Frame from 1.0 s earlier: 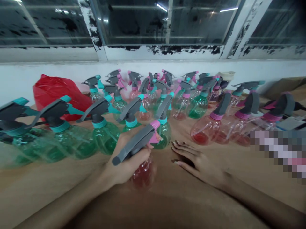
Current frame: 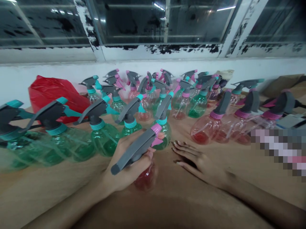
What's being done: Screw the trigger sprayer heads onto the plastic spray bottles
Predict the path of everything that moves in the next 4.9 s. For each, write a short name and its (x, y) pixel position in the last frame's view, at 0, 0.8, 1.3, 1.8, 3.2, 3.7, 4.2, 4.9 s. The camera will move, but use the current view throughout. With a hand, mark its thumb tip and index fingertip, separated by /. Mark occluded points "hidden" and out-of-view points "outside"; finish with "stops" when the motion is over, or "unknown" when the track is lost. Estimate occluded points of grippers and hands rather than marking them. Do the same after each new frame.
right hand: (181, 164)/(173, 149) (181, 168)/(173, 150) stops

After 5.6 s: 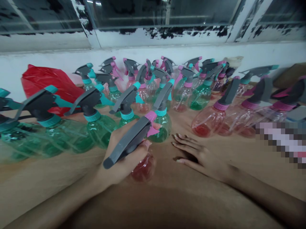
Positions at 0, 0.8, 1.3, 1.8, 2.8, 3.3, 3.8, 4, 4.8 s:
pink spray bottle with grey trigger head: (137, 153) (138, 154) (139, 154) (138, 155) (138, 155) (144, 157) (152, 160) (163, 160) (194, 124)
right hand: (180, 161)/(172, 144) (181, 161)/(173, 144) (180, 161)/(173, 144) (180, 162)/(172, 145) (181, 162)/(172, 144) (180, 163)/(173, 143) (175, 197)/(171, 152) (172, 216)/(173, 155) (189, 143)/(196, 120)

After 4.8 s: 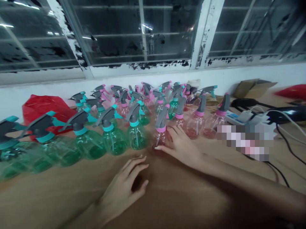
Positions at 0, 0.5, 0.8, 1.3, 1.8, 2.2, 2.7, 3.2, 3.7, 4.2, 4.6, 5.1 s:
pink spray bottle with grey trigger head: (161, 132) (158, 125) stops
pink spray bottle with grey trigger head: (179, 119) (179, 119) (179, 119) (179, 119) (181, 122) (181, 143) (147, 167) (135, 166) (120, 165) (125, 161) stops
left hand: (143, 180)/(148, 168) (156, 189)/(162, 169) (160, 186)/(166, 166) (171, 178)/(176, 163) (170, 173)/(175, 163) (165, 163)/(163, 157) (157, 160)/(158, 141) unknown
right hand: (157, 147)/(163, 129) (154, 137)/(161, 121) (158, 138)/(163, 117) (181, 126)/(186, 116) (178, 130)/(185, 120) (178, 159)/(185, 144) (138, 200)/(149, 163) (153, 192)/(149, 160) (152, 196)/(144, 164) (152, 179)/(146, 161) stops

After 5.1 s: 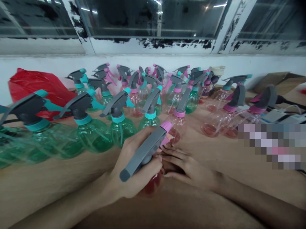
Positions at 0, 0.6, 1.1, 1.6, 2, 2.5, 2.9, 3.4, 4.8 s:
left hand: (155, 156)/(163, 150) (157, 157)/(164, 151) (161, 154)/(166, 151) (156, 160)/(167, 148) (156, 159)/(170, 150) unknown

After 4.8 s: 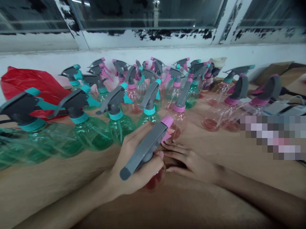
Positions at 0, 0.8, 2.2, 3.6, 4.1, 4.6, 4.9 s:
pink spray bottle with grey trigger head: (150, 160) (150, 161) (150, 159) (218, 150) (210, 117) (199, 106) (201, 107)
left hand: (158, 152)/(159, 151) (157, 153)/(162, 148) (158, 147)/(162, 146) (247, 145)/(232, 119) (186, 155)/(187, 143) (184, 157)/(188, 149) (184, 156)/(190, 150)
right hand: (170, 172)/(161, 154) (170, 172)/(160, 153) (170, 172)/(161, 153) (210, 174)/(206, 150) (206, 128)/(208, 115) (194, 115)/(197, 102) (196, 114)/(201, 98)

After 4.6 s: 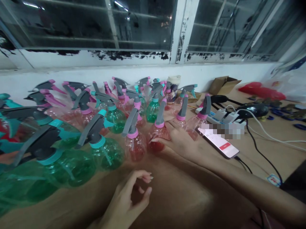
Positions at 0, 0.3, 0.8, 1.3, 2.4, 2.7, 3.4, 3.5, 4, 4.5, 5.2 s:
pink spray bottle with grey trigger head: (180, 120) (180, 120) (180, 120) (180, 124) (68, 228) outside outside outside outside outside outside
right hand: (154, 138)/(157, 124) (154, 138)/(159, 120) (187, 128)/(189, 119) (177, 131)/(184, 123) outside/(84, 203) (101, 226)/(99, 198) (116, 210)/(108, 196) (116, 210)/(108, 196) (117, 210)/(108, 197) (117, 210)/(107, 198) (117, 210)/(108, 196)

